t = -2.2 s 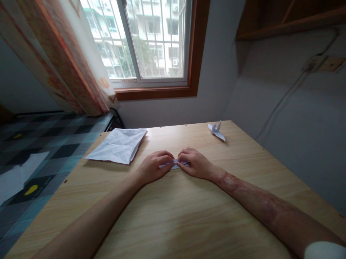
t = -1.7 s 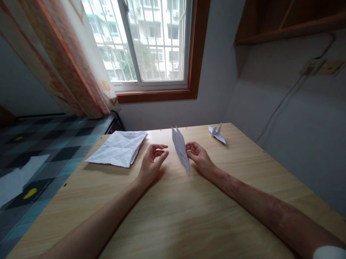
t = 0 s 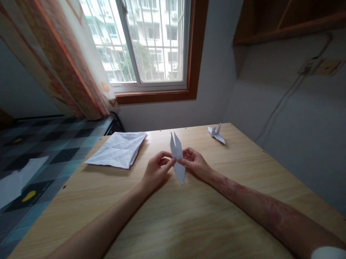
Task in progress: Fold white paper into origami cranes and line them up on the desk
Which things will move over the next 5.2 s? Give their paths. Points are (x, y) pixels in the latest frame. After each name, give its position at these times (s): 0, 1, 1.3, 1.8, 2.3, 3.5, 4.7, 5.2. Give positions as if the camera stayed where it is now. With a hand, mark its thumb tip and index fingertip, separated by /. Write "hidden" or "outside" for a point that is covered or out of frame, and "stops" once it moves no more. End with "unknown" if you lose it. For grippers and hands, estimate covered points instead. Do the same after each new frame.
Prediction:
white origami paper crane: (178, 158) (174, 153) (173, 152) (175, 157) (177, 160) stops
left hand: (177, 160)/(175, 160) (176, 159)/(175, 159) (175, 157)/(172, 158) (176, 160)/(169, 150) (177, 160)/(174, 162) (174, 156)/(172, 155) (174, 157)/(171, 157) (176, 160)/(175, 158)
right hand: (178, 161)/(181, 156) (174, 169)/(176, 171) (174, 169)/(180, 165) (177, 160)/(177, 154) (178, 159)/(180, 159) (178, 159)/(180, 155) (177, 166)/(174, 154) (177, 161)/(177, 157)

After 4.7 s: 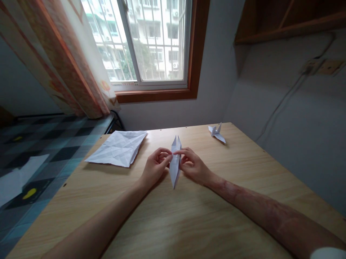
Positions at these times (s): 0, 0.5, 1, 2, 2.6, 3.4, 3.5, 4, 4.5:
white origami paper crane: (175, 161) (177, 162) (177, 159) (178, 163) (177, 160) (176, 155) (178, 155) (175, 153) (175, 152)
right hand: (177, 165)/(175, 154) (178, 160)/(177, 156) (178, 160)/(175, 156) (180, 156)/(184, 149) (177, 161)/(179, 146) (179, 157)/(179, 158) (181, 155)/(180, 157) (181, 155)/(182, 151) (185, 152)/(185, 153)

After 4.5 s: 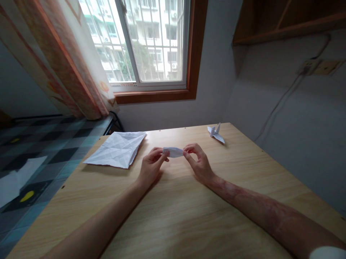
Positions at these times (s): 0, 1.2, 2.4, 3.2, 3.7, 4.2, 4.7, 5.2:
left hand: (170, 153)/(170, 156) (171, 159)/(170, 159) (171, 160)/(173, 160) (176, 161)/(173, 157) (174, 159)/(173, 155) (173, 158)/(171, 152) (173, 160)/(173, 155) (172, 157)/(172, 158)
right hand: (184, 152)/(184, 153) (183, 152)/(183, 152) (183, 152)/(185, 152) (185, 151)/(187, 145) (184, 152)/(185, 151) (182, 156)/(186, 146) (183, 152)/(184, 152) (182, 155)/(182, 155)

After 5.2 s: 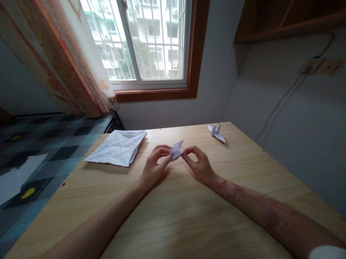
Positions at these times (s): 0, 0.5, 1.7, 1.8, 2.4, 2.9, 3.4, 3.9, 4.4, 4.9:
white origami paper crane: (176, 151) (177, 152) (179, 156) (179, 157) (177, 159) (178, 157) (176, 155) (173, 155) (176, 155) (174, 158)
right hand: (183, 154)/(183, 154) (183, 153)/(184, 154) (184, 151)/(186, 149) (184, 151)/(187, 145) (185, 152)/(186, 152) (183, 158)/(184, 158) (181, 156)/(184, 149) (174, 168)/(175, 150) (175, 161)/(177, 157) (172, 165)/(176, 160)

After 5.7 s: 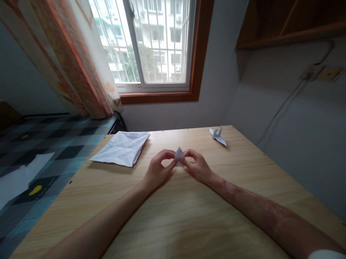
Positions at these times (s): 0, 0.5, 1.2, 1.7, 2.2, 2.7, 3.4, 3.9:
left hand: (179, 159)/(178, 158) (180, 163)/(175, 158) (176, 157)/(179, 157) (179, 161)/(178, 154) (179, 162)/(177, 151) (179, 161)/(173, 144) (180, 160)/(179, 155) (179, 159)/(179, 160)
right hand: (179, 158)/(182, 161) (181, 159)/(182, 150) (179, 162)/(178, 161) (182, 163)/(176, 161) (180, 161)/(182, 152) (180, 161)/(181, 151) (180, 159)/(180, 156) (179, 161)/(184, 167)

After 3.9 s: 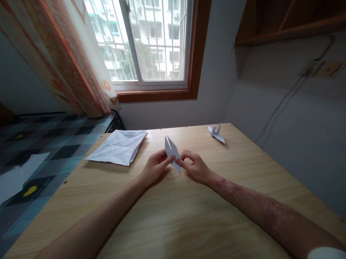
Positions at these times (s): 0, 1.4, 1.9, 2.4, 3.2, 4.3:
white origami paper crane: (173, 153) (177, 168) (177, 168) (175, 165) (175, 158) (173, 148)
left hand: (176, 158)/(176, 158) (182, 168)/(181, 169) (181, 166)/(179, 170) (179, 162)/(178, 166) (177, 163)/(178, 163) (168, 151)/(166, 141)
right hand: (176, 159)/(182, 166) (182, 152)/(186, 153) (185, 153)/(187, 150) (187, 149)/(187, 148) (173, 167)/(176, 171) (184, 152)/(187, 154)

